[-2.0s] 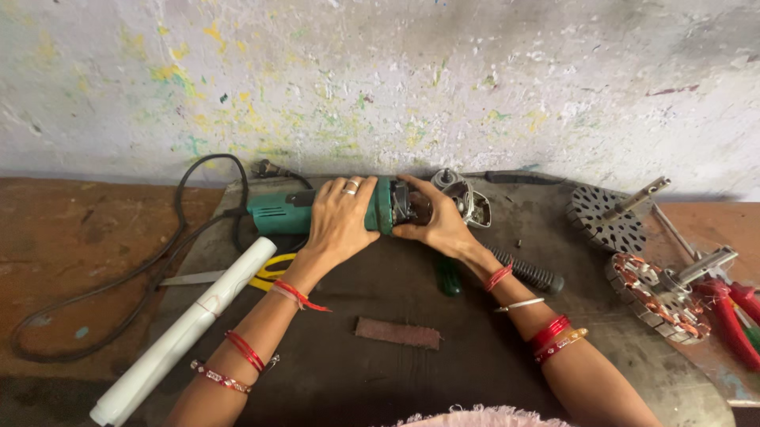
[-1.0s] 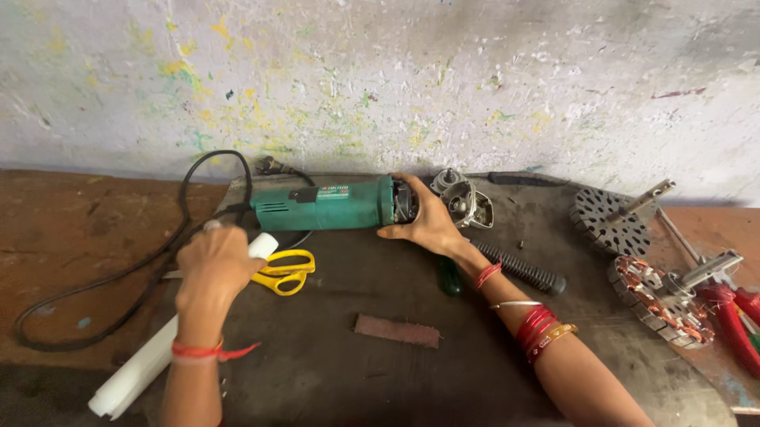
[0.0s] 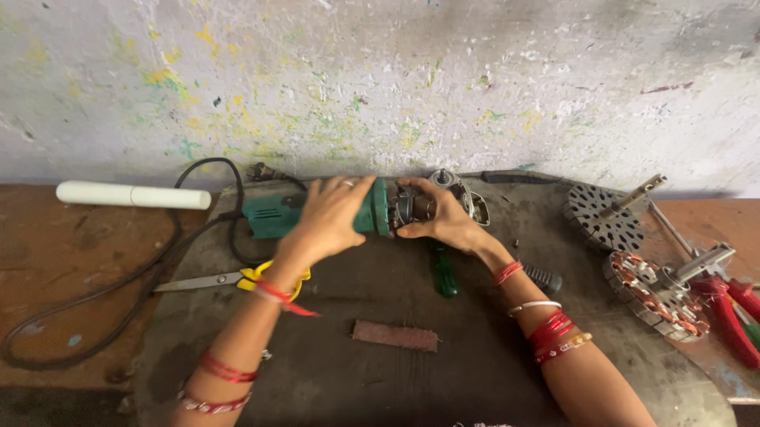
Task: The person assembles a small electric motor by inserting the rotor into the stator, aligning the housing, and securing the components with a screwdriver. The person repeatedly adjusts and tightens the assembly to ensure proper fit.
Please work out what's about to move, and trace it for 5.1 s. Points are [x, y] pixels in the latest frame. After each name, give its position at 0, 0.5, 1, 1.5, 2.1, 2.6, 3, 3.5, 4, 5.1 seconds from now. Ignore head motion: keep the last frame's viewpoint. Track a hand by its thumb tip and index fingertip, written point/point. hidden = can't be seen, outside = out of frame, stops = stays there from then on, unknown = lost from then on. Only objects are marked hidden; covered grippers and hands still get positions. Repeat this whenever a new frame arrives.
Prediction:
green angle grinder body: [316, 212] [322, 209] [329, 202] [323, 202] [323, 203] [321, 204] [323, 205] [323, 206] stops
black plastic ring insert: [403, 206] [425, 183] [416, 180] [398, 188] [398, 188] [395, 191] [432, 177] [419, 186] [408, 206] [408, 206]
left hand: [361, 239]/[366, 174] [376, 230]/[370, 182] [379, 222]/[374, 175] [373, 216]/[372, 174] stops
right hand: [402, 236]/[400, 182] [436, 209]/[422, 167] [418, 215]/[409, 163] [389, 223]/[401, 172] [391, 223]/[412, 172] [391, 223]/[404, 176] [437, 195]/[445, 159] [408, 215]/[430, 164] [425, 217]/[424, 178] [397, 220]/[405, 207]

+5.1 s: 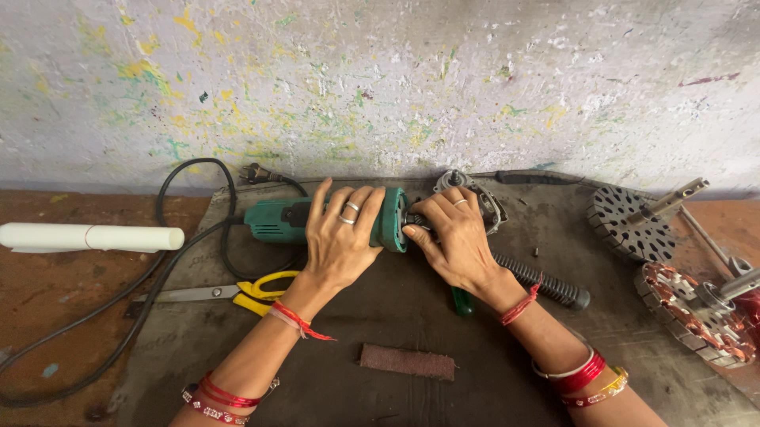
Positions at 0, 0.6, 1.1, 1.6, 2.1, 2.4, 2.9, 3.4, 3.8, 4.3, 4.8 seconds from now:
green angle grinder body: [324, 221] [329, 223] [326, 226] [322, 222] [325, 223] [324, 221] [326, 223] [325, 224] [328, 225] [326, 224] [313, 200]
black plastic ring insert: [418, 223] [418, 223] [418, 223] [418, 223] [418, 223] [418, 223] [458, 215] [518, 191] [519, 199] [520, 210] [520, 210]
green-handled screwdriver: [461, 299] [461, 299] [461, 299] [461, 299] [461, 299] [461, 299] [461, 299] [461, 299] [461, 299] [475, 288] [508, 230]
small motor rotor with fan: [412, 219] hidden hidden [415, 218] [416, 217] [415, 219] [414, 222] [413, 224] [415, 224] [414, 222] [372, 180]
left hand: [381, 238]/[381, 189] [382, 246]/[384, 192] [381, 247]/[384, 193] [375, 242]/[380, 189] [377, 243]/[380, 189] [378, 243]/[378, 191] [381, 246]/[383, 194] [381, 250]/[384, 197] [381, 249]/[385, 195] [380, 248]/[382, 194] [365, 193]/[329, 158]
right hand: [406, 231]/[416, 215] [415, 230]/[425, 221] [416, 227]/[424, 218] [441, 209]/[447, 186] [457, 253]/[462, 233] [453, 245]/[474, 237] [446, 226]/[447, 166] [500, 197]/[533, 180] [487, 201]/[498, 196] [471, 285]/[471, 256] [517, 243]/[497, 209]

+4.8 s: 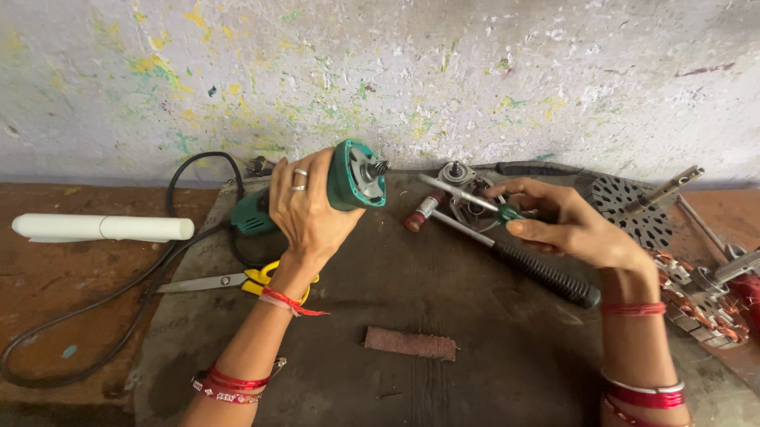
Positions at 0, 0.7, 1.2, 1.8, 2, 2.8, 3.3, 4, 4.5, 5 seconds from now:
green angle grinder body: [316, 191] [315, 196] [322, 207] [303, 190] [298, 193] [314, 213] [330, 220] [283, 186] [318, 204] [316, 203]
green-handled screwdriver: [496, 209] [453, 225] [464, 239] [411, 238] [399, 244] [448, 275] stops
small motor rotor with fan: [373, 171] [379, 177] [401, 198] [359, 159] [358, 161] [397, 205] [415, 220] [422, 233] stops
left hand: [366, 184]/[331, 150] [364, 187]/[342, 154] [374, 216]/[363, 172] [355, 180]/[316, 140] [353, 182]/[318, 142] [370, 227]/[369, 178] [378, 239]/[387, 191] [336, 187]/[308, 145] [374, 221]/[367, 177] [370, 220]/[363, 171]
right hand: [513, 230]/[493, 198] [462, 245]/[447, 220] [471, 256]/[447, 231] [411, 256]/[405, 225] [397, 261]/[401, 245] [431, 219]/[434, 189] [425, 230]/[428, 214] [502, 190]/[504, 179] [509, 180]/[510, 169] [557, 174]/[558, 155]

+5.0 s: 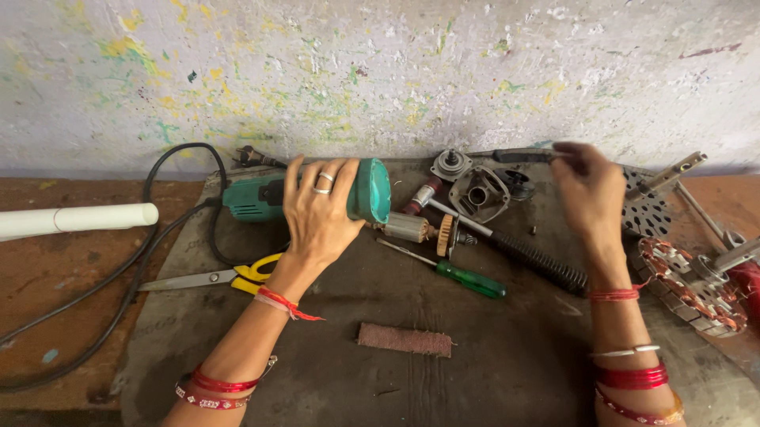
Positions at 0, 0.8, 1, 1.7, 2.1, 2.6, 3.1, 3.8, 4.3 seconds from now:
black plastic ring insert: [518, 185] [542, 188] [538, 148] [388, 191] [391, 195] [394, 202] [388, 190] [387, 196] [390, 201]
left hand: [364, 212]/[356, 161] [374, 211]/[362, 166] [372, 216]/[366, 169] [370, 214]/[365, 166] [368, 217]/[364, 168] [366, 223]/[368, 173] [364, 213]/[360, 165] [371, 217]/[367, 166] [375, 225]/[374, 175]
right hand: [558, 163]/[559, 143] [517, 185]/[547, 156] [515, 160]/[552, 114] [383, 232]/[399, 163] [388, 233]/[401, 173] [389, 240]/[397, 179] [387, 235]/[406, 163] [390, 235]/[395, 170] [397, 218]/[397, 185]

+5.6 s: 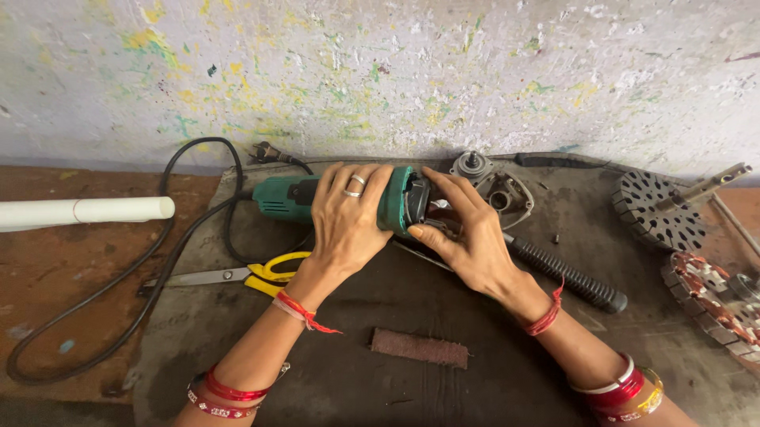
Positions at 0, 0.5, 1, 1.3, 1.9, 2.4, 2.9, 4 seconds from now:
right hand: [410, 233]/[427, 170] [420, 241]/[420, 179] [422, 231]/[428, 183] [414, 237]/[425, 176] [412, 245]/[421, 176] [417, 245]/[420, 174] [429, 240]/[423, 174] [437, 208]/[446, 177]

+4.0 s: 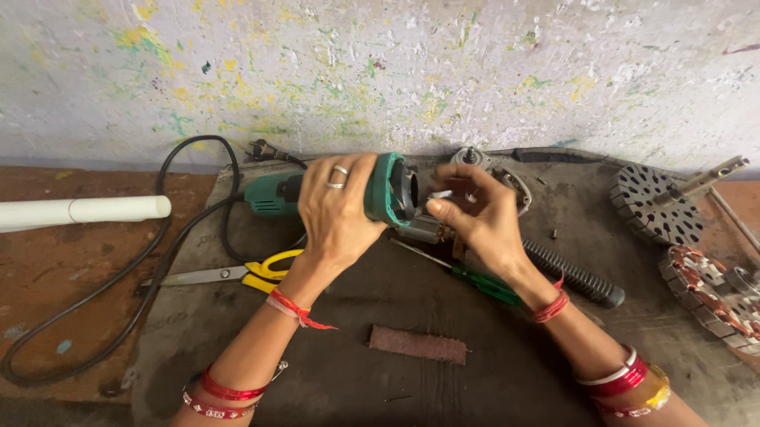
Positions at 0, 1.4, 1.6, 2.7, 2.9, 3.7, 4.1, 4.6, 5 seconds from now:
green angle grinder body: [327, 192] [332, 199] [332, 200] [341, 210] [344, 210] [341, 207] [334, 202] stops
black plastic ring insert: [405, 190] [414, 201] [415, 203] [430, 219] [434, 221] [430, 215] [420, 204] [426, 195] [426, 199]
left hand: [388, 201]/[374, 155] [389, 221]/[387, 165] [390, 223]/[389, 167] [394, 234]/[404, 181] [395, 236]/[404, 180] [396, 231]/[401, 179] [389, 223]/[391, 170] [390, 218]/[386, 163] [388, 218]/[387, 162]
right hand: [432, 205]/[441, 173] [413, 240]/[415, 167] [414, 241]/[411, 167] [444, 215]/[430, 181] [454, 215]/[434, 186] [457, 213]/[446, 180] [436, 224]/[429, 174] [418, 230]/[435, 175] [415, 231]/[439, 177]

